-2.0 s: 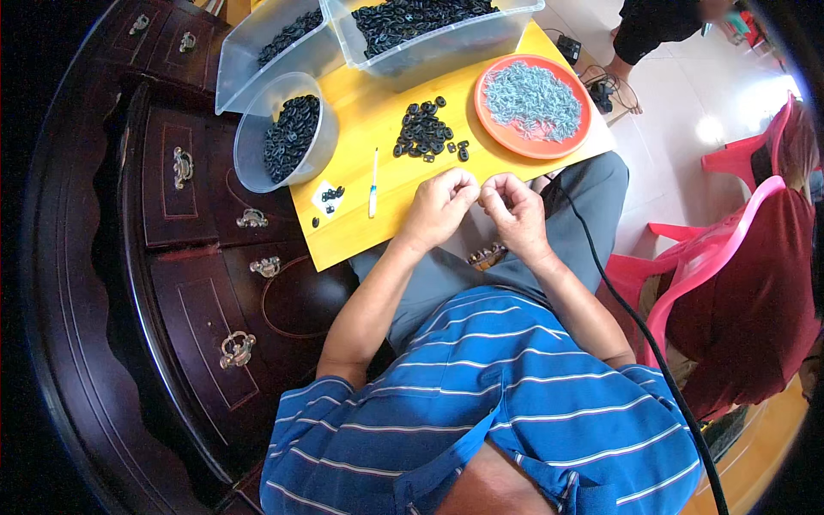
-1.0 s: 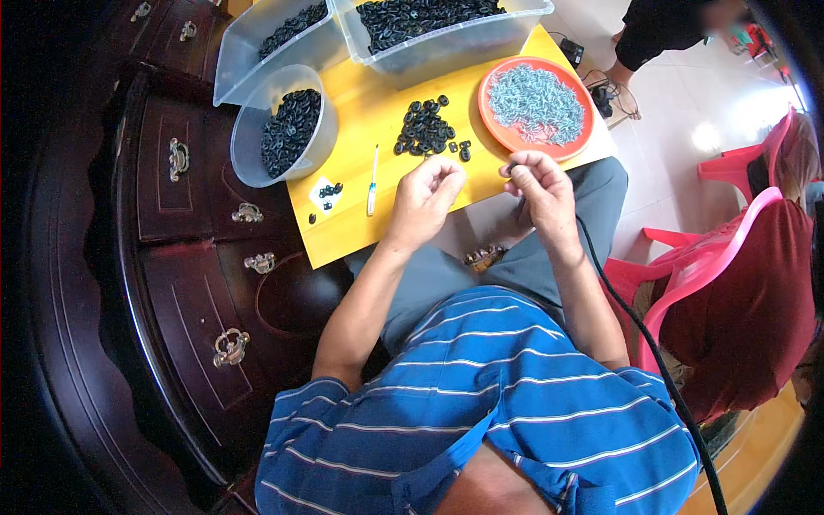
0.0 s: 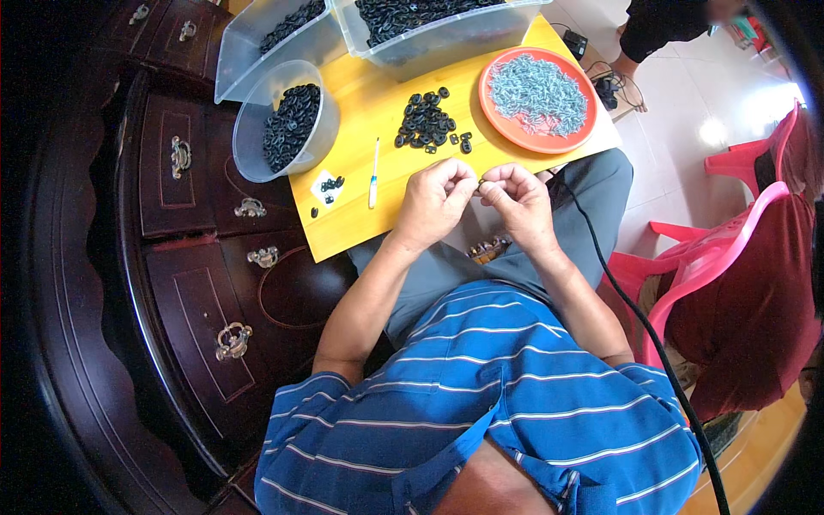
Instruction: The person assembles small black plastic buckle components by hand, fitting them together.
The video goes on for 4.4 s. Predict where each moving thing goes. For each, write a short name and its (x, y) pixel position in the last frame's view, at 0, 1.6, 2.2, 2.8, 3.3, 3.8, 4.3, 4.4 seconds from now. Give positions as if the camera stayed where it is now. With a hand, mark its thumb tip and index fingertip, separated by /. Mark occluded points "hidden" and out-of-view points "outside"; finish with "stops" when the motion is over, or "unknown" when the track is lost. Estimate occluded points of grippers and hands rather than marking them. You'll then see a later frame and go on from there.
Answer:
black oval plastic buckle shell: (466, 145) (452, 168) (461, 174) (441, 168) (440, 167) (452, 176) (458, 183) (460, 185)
left hand: (474, 182)/(472, 184) (451, 172)/(451, 160) (462, 182)/(464, 168) (444, 170)/(445, 161) (443, 172)/(444, 162) (454, 187)/(454, 166) (462, 196)/(462, 174) (462, 198)/(463, 177)

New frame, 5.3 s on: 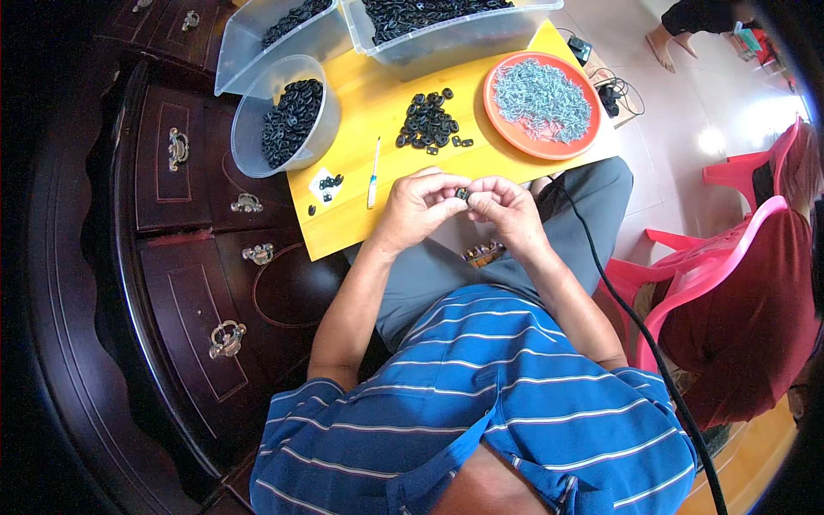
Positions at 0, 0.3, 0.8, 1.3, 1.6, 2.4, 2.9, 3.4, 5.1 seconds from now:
right hand: (473, 198)/(471, 194) (474, 196)/(471, 191) (473, 199)/(468, 197) (470, 195)/(462, 199) (476, 188)/(469, 191) (481, 186)/(473, 190) (483, 181)/(473, 184) (481, 179)/(472, 182) (475, 183)/(469, 188)

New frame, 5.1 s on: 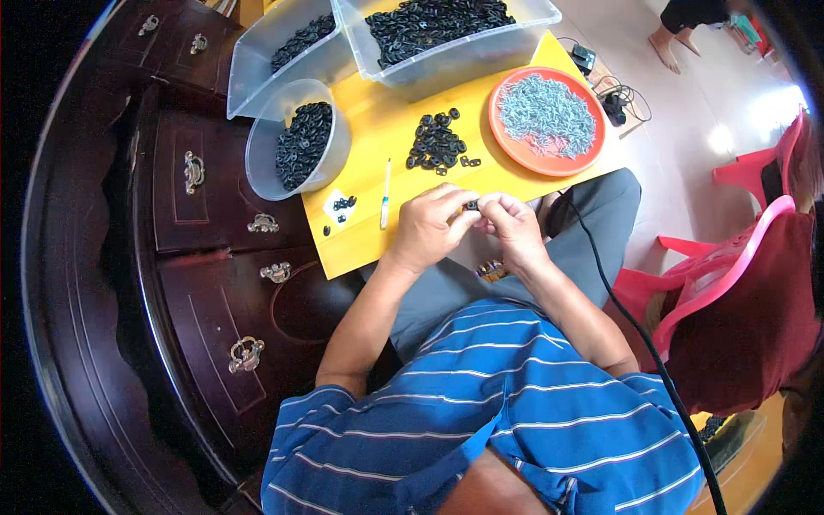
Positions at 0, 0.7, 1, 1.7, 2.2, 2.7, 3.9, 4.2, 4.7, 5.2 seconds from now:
small black plastic buckle frame: (475, 162) (472, 163) (472, 163) hidden hidden (515, 214) hidden hidden hidden (482, 218)
left hand: (472, 214)/(473, 197) (267, 94)/(254, 74) (357, 141)/(358, 131) (527, 151)/(526, 145) (550, 150)/(549, 149) (547, 147)/(546, 138) (502, 210)/(510, 192) (485, 214)/(486, 210) (466, 209)/(473, 205) (464, 209)/(466, 198)
right hand: (483, 203)/(478, 208) (481, 165)/(480, 150) (479, 168)/(485, 163) (499, 225)/(501, 223) (508, 226)/(506, 220) (517, 213)/(513, 211) (515, 209)/(511, 213) (549, 160)/(551, 156) (507, 201)/(501, 196) (484, 211)/(478, 202)

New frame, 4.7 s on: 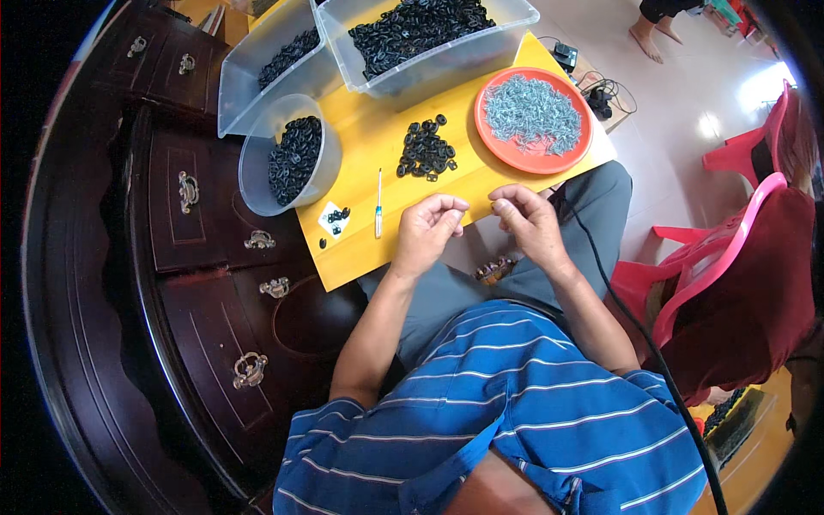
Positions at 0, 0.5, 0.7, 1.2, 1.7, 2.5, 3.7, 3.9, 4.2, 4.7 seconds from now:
small black plastic buckle frame: hidden (474, 220) (470, 219) (470, 220) (467, 215) (461, 206) (479, 198) (482, 196) (478, 201) (474, 208)
left hand: (459, 213)/(465, 209) (456, 214)/(457, 202) (461, 214)/(458, 198) (462, 215)/(461, 199) (464, 220)/(466, 204) (454, 204)/(454, 183) (445, 165)/(441, 158) (443, 169)/(445, 166) (446, 196)/(445, 181) (450, 210)/(452, 189)
right hand: (498, 202)/(492, 198) (476, 214)/(470, 206) (474, 217)/(473, 205) (474, 221)/(475, 208) (474, 226)/(480, 215) (469, 205)/(469, 194) unknown

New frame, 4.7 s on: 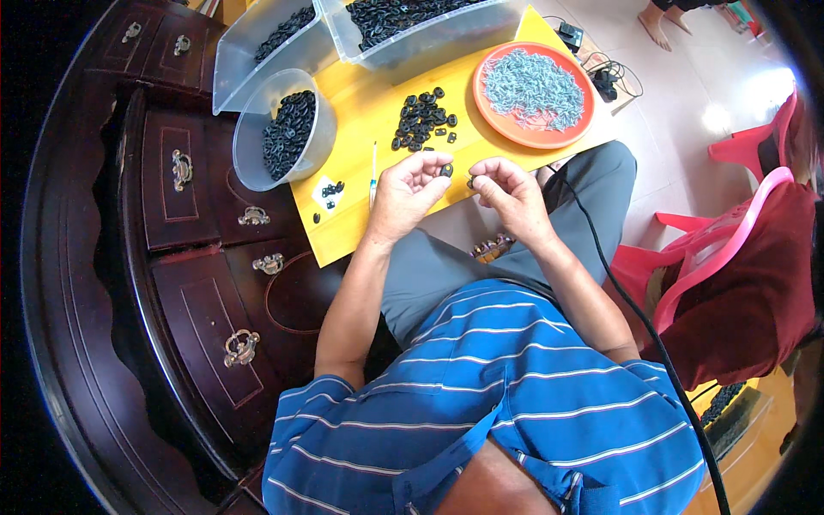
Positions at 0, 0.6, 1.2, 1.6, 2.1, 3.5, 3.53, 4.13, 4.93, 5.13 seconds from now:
black oval plastic buckle shell: (445, 170) (423, 165) (428, 170) (438, 175) (447, 179) (448, 180) (450, 180) (446, 177) (430, 170) (428, 167)
left hand: (446, 183)/(448, 162) (430, 170)/(430, 157) (432, 175)/(433, 166) (440, 186)/(439, 167) (446, 191)/(449, 171) (446, 187)/(452, 171) (447, 187)/(452, 171) (444, 186)/(449, 167) (431, 173)/(438, 164) (428, 171)/(434, 157)
right hand: (478, 182)/(473, 174) (480, 180)/(476, 174) (476, 187)/(472, 181) (473, 188)/(467, 182) (469, 190)/(465, 181) (471, 191)/(469, 180) (471, 191)/(469, 180) (486, 176)/(485, 166) stops

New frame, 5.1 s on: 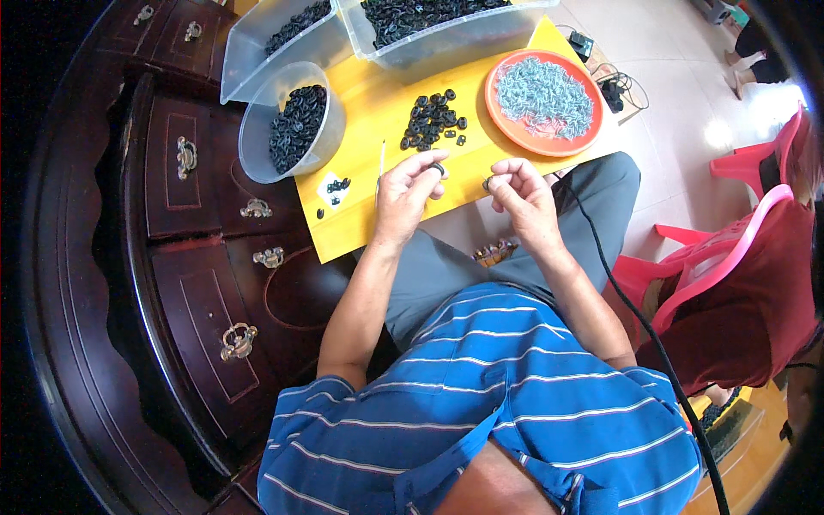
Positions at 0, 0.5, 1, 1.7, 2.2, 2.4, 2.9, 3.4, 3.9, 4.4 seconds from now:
small black plastic buckle frame: (488, 184) (474, 192) (472, 195) (474, 192) (472, 191) (473, 189) (471, 188) (475, 182) stops
black oval plastic buckle shell: (436, 169) (449, 177) (458, 184) (466, 186) (470, 187) (470, 187) (471, 188) (475, 182) stops
left hand: (437, 172)/(444, 159) (446, 181)/(451, 165) (453, 184)/(465, 173) (461, 187)/(470, 174) (464, 189)/(472, 178) (466, 188)/(472, 178) (469, 198)/(475, 179) (479, 195)/(475, 169) (475, 191)/(476, 175) (476, 192)/(477, 176)
right hand: (494, 180)/(495, 170) (481, 192)/(479, 181) (478, 194)/(476, 184) (479, 193)/(479, 183) (479, 192)/(480, 183) (479, 192)/(480, 183) (481, 186)/(475, 187) (487, 179)/(479, 180) stops

